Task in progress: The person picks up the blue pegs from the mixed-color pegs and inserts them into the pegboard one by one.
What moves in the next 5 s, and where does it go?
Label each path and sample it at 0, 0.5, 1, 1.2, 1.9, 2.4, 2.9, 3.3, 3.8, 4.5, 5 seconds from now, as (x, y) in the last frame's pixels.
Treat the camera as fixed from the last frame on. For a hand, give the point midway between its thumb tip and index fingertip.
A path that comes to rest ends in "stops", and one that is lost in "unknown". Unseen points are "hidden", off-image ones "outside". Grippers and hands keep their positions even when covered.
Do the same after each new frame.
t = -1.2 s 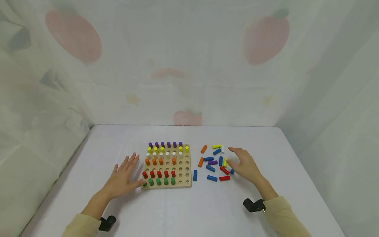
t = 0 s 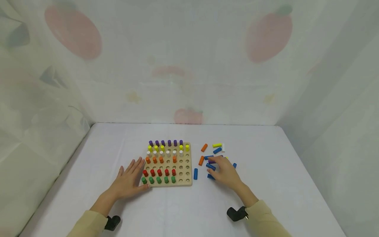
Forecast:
blue peg: (195, 174) (195, 174) (195, 174) (195, 174) (195, 173) (195, 173) (196, 170) (195, 168) (194, 167) (193, 166) (192, 164)
right hand: (204, 165) (196, 170) (192, 173) (192, 174) (190, 175) (190, 174) (190, 171) (189, 169) (188, 168) (188, 168) (185, 165)

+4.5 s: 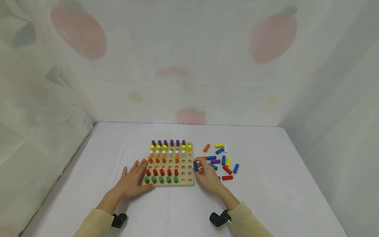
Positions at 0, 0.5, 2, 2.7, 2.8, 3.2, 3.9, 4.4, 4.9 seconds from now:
blue peg: (195, 167) (194, 164) (169, 157) (159, 158) (158, 158) (153, 162) (150, 163) stops
right hand: (190, 168) (187, 165) (162, 158) (152, 160) (151, 160) (146, 162) (144, 164) stops

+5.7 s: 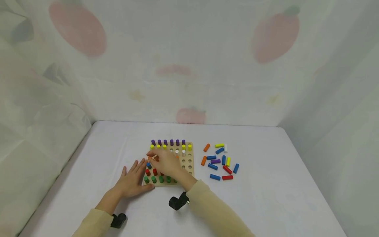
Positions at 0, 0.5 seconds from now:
right hand: (143, 158) (151, 154)

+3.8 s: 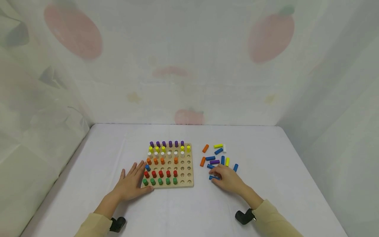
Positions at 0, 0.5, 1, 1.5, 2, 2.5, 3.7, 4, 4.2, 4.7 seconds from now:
blue peg: (213, 178) (213, 177) (213, 174) (211, 171) (209, 167) (206, 164) (195, 157) (191, 157) (188, 157) (181, 159)
right hand: (206, 179) (206, 179) (205, 177) (203, 174) (202, 169) (199, 165) (189, 159) (185, 159) (182, 159) (175, 160)

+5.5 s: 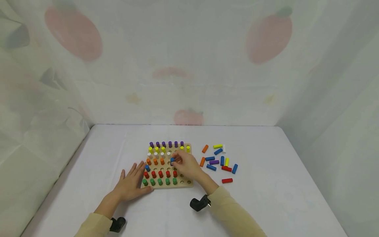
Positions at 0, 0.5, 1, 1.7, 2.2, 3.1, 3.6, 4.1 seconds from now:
blue peg: (173, 160) (167, 160) (160, 163) (156, 164) (155, 166) stops
right hand: (167, 162) (160, 162) (154, 164) (150, 165) stops

